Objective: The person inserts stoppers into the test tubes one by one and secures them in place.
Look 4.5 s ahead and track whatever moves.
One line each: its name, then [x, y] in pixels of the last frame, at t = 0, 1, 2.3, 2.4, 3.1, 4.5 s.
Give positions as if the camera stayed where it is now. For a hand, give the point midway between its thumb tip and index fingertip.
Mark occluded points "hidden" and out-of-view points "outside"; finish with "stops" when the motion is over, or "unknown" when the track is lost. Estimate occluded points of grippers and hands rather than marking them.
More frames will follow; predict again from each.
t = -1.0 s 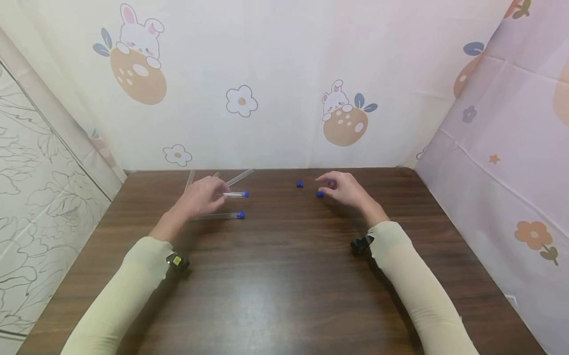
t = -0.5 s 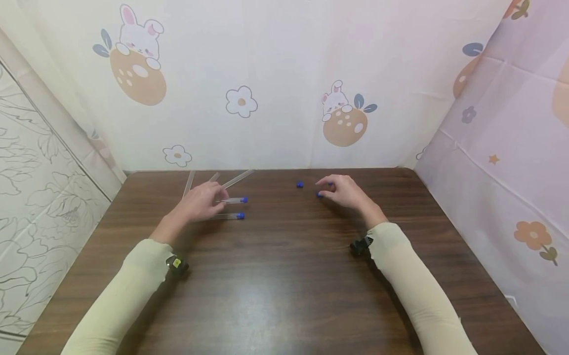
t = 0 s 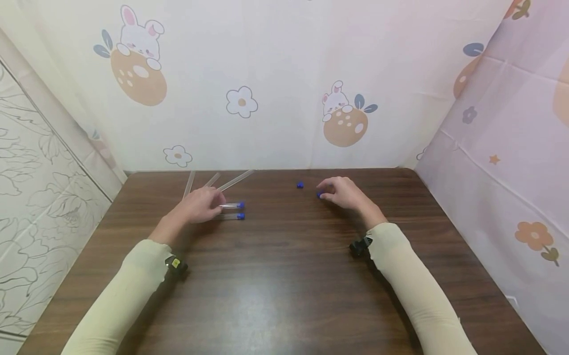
blue stopper: [320, 195] [320, 194] [321, 192] [321, 190] [321, 182] [317, 180]
left hand: [230, 206] [229, 210] [229, 206] [229, 205] [227, 197] [211, 176]

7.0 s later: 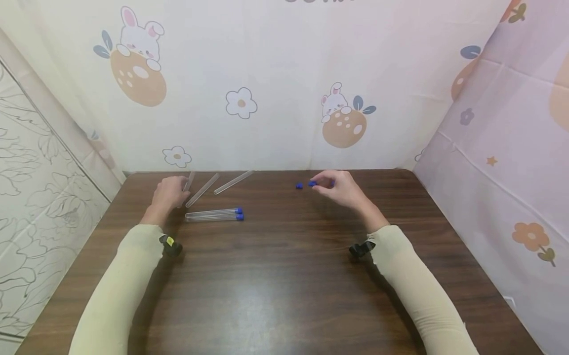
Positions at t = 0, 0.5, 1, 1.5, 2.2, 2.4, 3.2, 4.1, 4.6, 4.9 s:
blue stopper: [314, 183] [315, 183] [314, 183] [314, 181] [315, 180] [316, 179] [316, 172] [319, 170] [322, 173] [322, 176]
clear test tube: [188, 184] [188, 183] [188, 182] [186, 181] [182, 177] [182, 174] [189, 166] [196, 166] [203, 171] [206, 173]
left hand: [194, 185] [194, 186] [192, 185] [191, 184] [187, 185] [186, 183] [196, 164] [204, 165] [210, 171] [212, 174]
right hand: [321, 185] [323, 184] [323, 184] [323, 183] [324, 181] [325, 180] [326, 174] [330, 172] [332, 175] [332, 178]

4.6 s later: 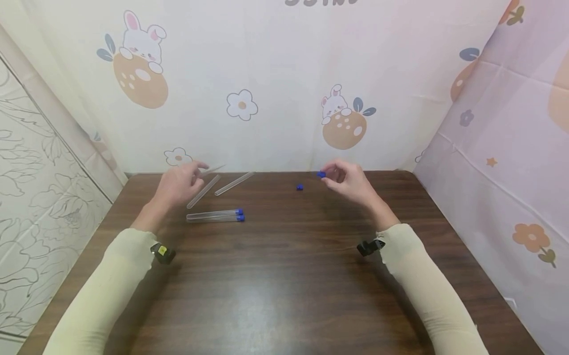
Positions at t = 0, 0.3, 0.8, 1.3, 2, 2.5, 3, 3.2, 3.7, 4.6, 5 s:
blue stopper: [322, 175] [322, 177] [320, 179] [317, 182] [313, 182] [311, 183] [308, 184] [308, 185] [304, 186] [295, 190] [293, 189]
clear test tube: [204, 173] [207, 175] [211, 176] [219, 180] [227, 182] [234, 182] [240, 183] [242, 184] [248, 186] [256, 187] [259, 188]
left hand: [211, 172] [213, 175] [217, 177] [225, 181] [233, 183] [241, 183] [245, 184] [247, 184] [255, 186] [263, 187] [266, 188]
right hand: [332, 176] [332, 179] [331, 181] [328, 183] [324, 184] [322, 185] [320, 186] [319, 187] [315, 188] [305, 191] [304, 191]

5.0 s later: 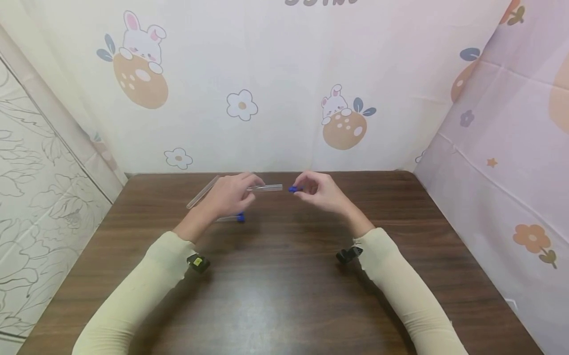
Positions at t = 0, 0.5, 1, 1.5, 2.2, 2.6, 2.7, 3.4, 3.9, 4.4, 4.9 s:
clear test tube: [259, 188] [263, 189] [265, 190] [265, 191] [267, 193] stops
left hand: [266, 188] [269, 190] [271, 191] [270, 192] [272, 193] [276, 194] stops

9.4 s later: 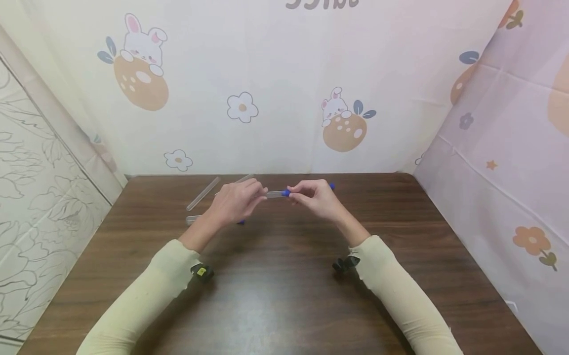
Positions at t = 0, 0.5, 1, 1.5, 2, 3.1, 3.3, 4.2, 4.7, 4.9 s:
blue stopper: [285, 193] [287, 195] [287, 196] [289, 193] [290, 194] [285, 198] [285, 197] [280, 195] [269, 194] [266, 195]
clear test tube: [268, 194] [269, 196] [269, 197] [269, 194] [269, 195] [265, 198] [264, 197] [259, 195] [248, 194] [245, 195]
left hand: [273, 197] [274, 198] [275, 199] [275, 197] [276, 197] [273, 199] [273, 198] [266, 197] [255, 196] [252, 196]
right hand: [297, 196] [298, 198] [298, 198] [300, 197] [302, 195] [297, 200] [296, 199] [305, 191] [316, 188] [321, 188]

